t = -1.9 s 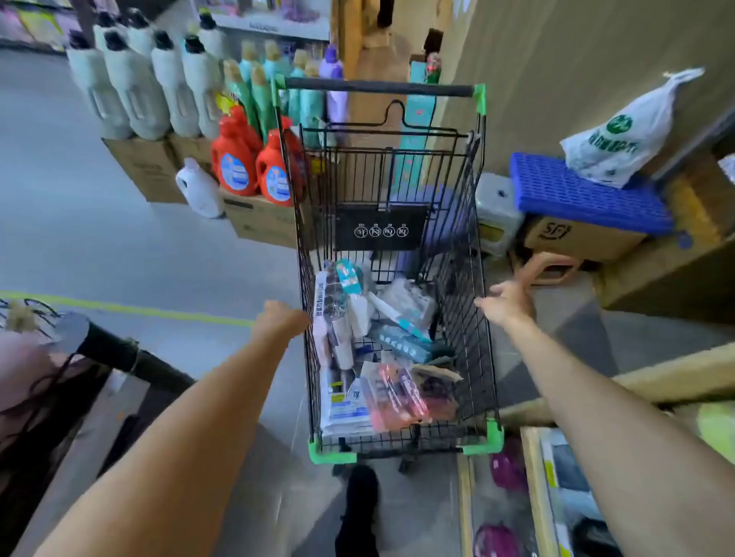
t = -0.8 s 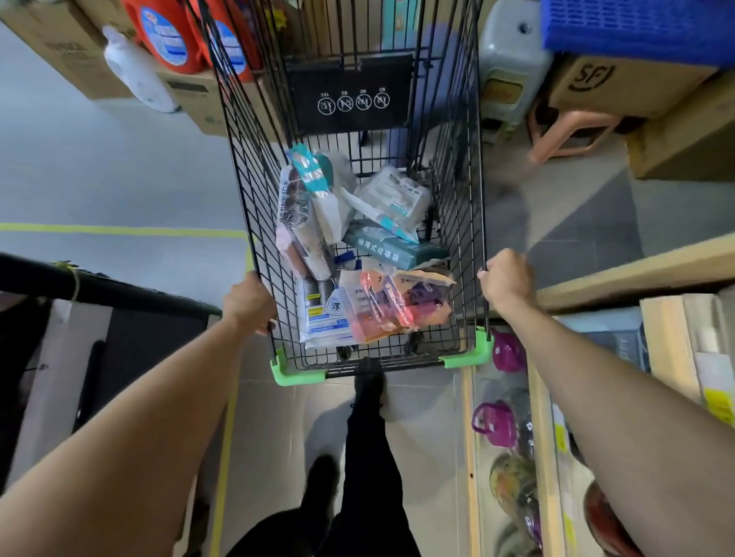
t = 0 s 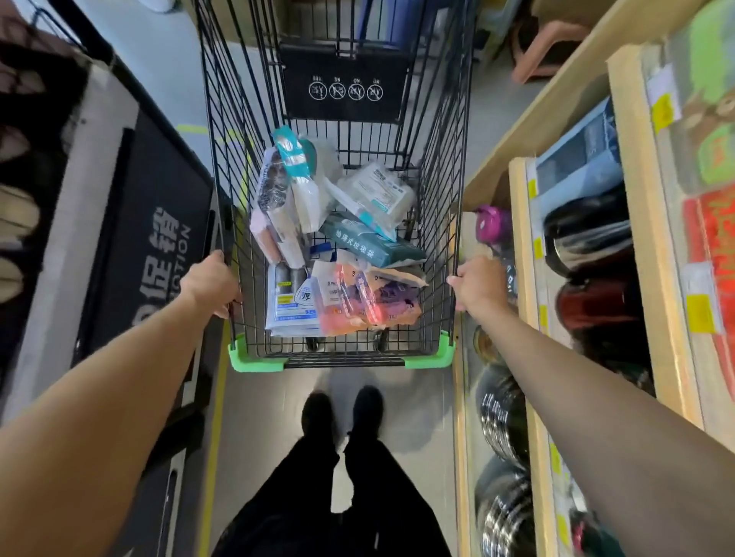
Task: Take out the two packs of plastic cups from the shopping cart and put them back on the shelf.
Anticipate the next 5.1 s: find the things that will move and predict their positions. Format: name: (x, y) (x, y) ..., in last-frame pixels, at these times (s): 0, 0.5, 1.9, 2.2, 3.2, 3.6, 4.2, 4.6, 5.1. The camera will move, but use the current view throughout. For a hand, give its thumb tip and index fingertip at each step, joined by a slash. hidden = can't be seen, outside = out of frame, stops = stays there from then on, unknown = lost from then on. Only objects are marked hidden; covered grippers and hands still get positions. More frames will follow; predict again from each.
black wire shopping cart with green corners: (342, 184) (325, 332) (343, 349) stops
white and teal pack of plastic cups: (307, 180) (307, 180) (299, 349) (293, 341) outside outside outside outside outside
white and teal pack of plastic cups: (373, 200) (373, 200) (365, 363) (386, 374) outside outside outside outside outside
left hand: (224, 285)/(225, 277) (208, 450)/(206, 452) (306, 355)/(294, 350) (288, 353)/(281, 332) outside/(327, 493) outside/(299, 489) outside outside outside
right hand: (449, 280)/(460, 289) (446, 450)/(454, 457) (395, 412)/(395, 397) (456, 413)/(455, 410) outside/(462, 552) outside outside outside outside

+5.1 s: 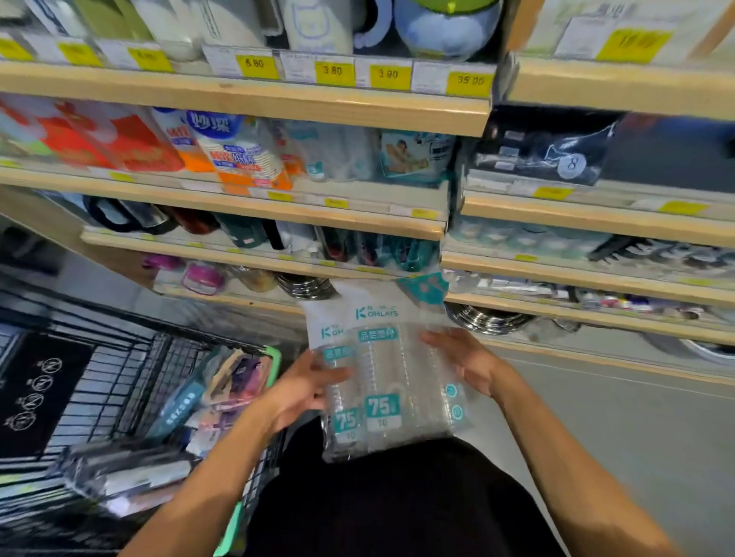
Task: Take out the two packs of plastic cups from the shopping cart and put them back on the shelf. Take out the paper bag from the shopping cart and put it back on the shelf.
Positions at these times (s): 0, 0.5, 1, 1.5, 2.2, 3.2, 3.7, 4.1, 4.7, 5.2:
black wire shopping cart with green corners: (109, 408) (109, 408) (109, 408) (109, 408) (109, 408) (109, 408) (109, 408) (130, 414) (208, 433) (320, 477)
white and teal pack of plastic cups: (331, 373) (334, 226) (352, 165) (328, 161) stops
white and teal pack of plastic cups: (400, 365) (425, 292) (411, 290) (414, 228) (399, 172) (402, 163) stops
left hand: (353, 375)/(345, 353) (332, 233)/(329, 212) (321, 149)/(315, 146) (299, 156)/(272, 144) (376, 183)/(355, 167) (287, 341)/(274, 347) (192, 547)/outside (210, 539)/(203, 542) outside outside
right hand: (414, 336)/(410, 336) (452, 278)/(448, 281) (435, 278)/(440, 285) (431, 218)/(450, 229) (440, 160)/(444, 170) (312, 295)/(309, 301) (246, 400)/(242, 405) (279, 421)/(253, 421) (322, 445)/(307, 434) (472, 471)/(463, 473)

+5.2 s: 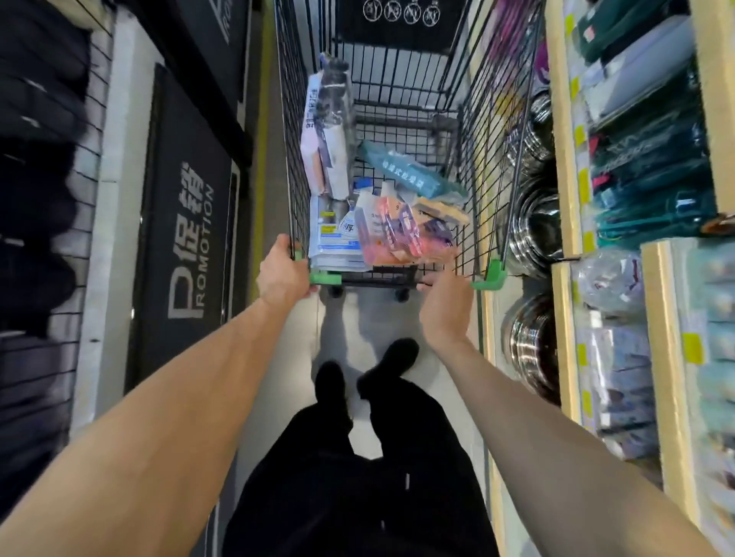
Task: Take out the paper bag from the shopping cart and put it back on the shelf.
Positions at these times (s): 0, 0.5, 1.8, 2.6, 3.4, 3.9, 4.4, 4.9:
black wire shopping cart with green corners: (400, 126) (434, 327) (447, 284) stops
flat pink, white and blue garbage bag pack: (311, 136) (311, 136) (345, 285) (351, 328) outside outside outside outside
left hand: (300, 261)/(300, 250) (296, 411)/(293, 396) (385, 330)/(339, 306) (357, 322)/(360, 315) outside outside outside outside
right hand: (437, 289)/(427, 283) (435, 452)/(426, 430) (399, 472)/(411, 467) (433, 385)/(426, 380) outside outside outside outside

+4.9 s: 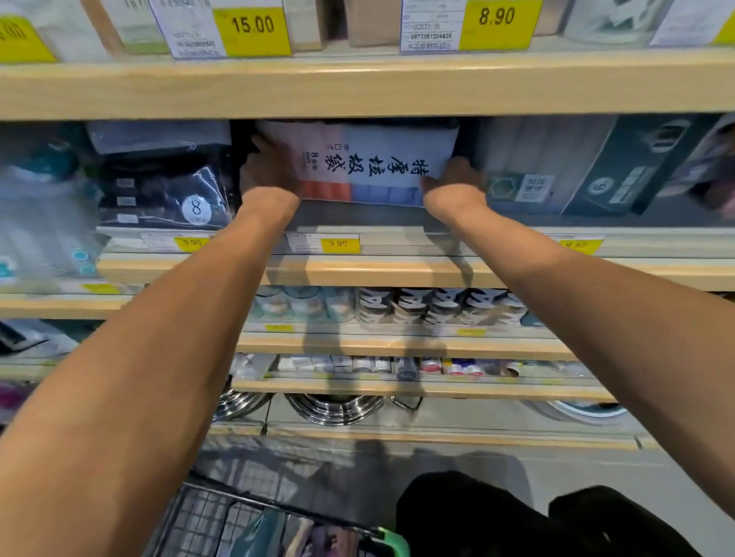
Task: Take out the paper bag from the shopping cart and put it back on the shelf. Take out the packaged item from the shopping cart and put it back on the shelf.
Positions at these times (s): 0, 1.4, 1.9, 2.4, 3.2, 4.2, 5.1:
clear pack of black and grey bag rolls: outside outside outside outside outside (145, 499) (333, 203)
teal and blue garbage bag pack: (258, 536) (258, 536) (258, 536) outside outside (438, 330) (536, 302)
left hand: (272, 162)/(246, 134) (221, 360)/(218, 334) outside outside outside (79, 507)/outside (255, 178)/(264, 183)
right hand: (427, 175)/(442, 176) (251, 348)/(233, 344) outside outside outside (558, 403)/(534, 358) (611, 386)/(603, 352)

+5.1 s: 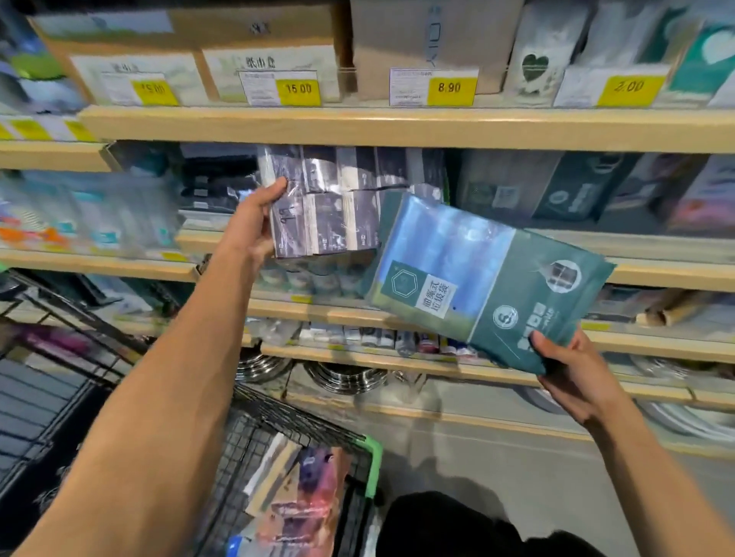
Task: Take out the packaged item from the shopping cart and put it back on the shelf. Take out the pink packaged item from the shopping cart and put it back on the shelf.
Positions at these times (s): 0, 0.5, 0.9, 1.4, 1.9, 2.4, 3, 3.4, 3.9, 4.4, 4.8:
clear pack of black and grey bag rolls: (345, 201) (377, 183) (375, 185) (370, 191) stops
teal and blue garbage bag pack: (488, 281) (491, 318) (491, 301) (547, 234) (554, 196) (545, 198) (534, 197) stops
pink and purple pack of bag rolls: (296, 533) (296, 533) (296, 533) (296, 533) (296, 533) (296, 533) (296, 533) (296, 533) (293, 522) (285, 501) (259, 530)
left hand: (293, 182)/(299, 185) (314, 172)/(302, 167) (343, 191)/(320, 188) (487, 236)/(480, 204) (505, 177)/(481, 183) (487, 212)/(459, 194) (301, 373)/(305, 366) outside (281, 517)/(283, 533) (292, 467)/(272, 506) (272, 507)/(247, 531)
right hand: (525, 338)/(517, 313) (520, 367)/(513, 333) (521, 345)/(516, 321) (616, 264)/(608, 252) (611, 200)/(629, 201) (604, 195)/(635, 202) (364, 306)/(360, 318) (255, 467)/(254, 471) (309, 477)/(304, 471) (313, 470)/(307, 466) (286, 478)/(298, 468)

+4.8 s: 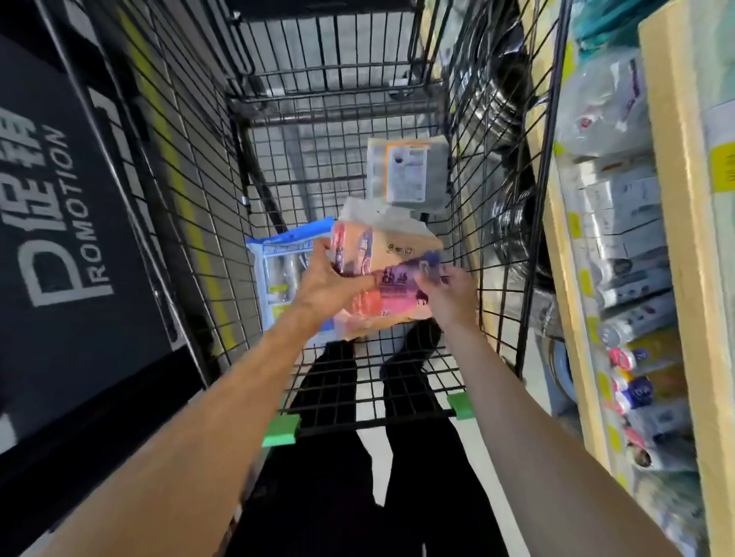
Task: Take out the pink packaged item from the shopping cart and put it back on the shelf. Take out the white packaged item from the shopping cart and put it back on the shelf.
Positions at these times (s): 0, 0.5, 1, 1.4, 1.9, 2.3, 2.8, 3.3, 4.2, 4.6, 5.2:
pink and purple pack of bag rolls: (350, 258) (351, 206) outside outside outside outside outside outside outside outside hidden
pink and purple pack of bag rolls: (396, 273) (420, 251) outside outside outside outside outside outside outside outside hidden
left hand: (384, 281)/(346, 252) (346, 223)/(354, 198) outside outside outside outside outside outside outside outside (355, 336)/(344, 329)
right hand: (413, 270)/(424, 272) (457, 278)/(457, 271) outside outside outside outside outside outside outside outside (438, 363)/(435, 356)

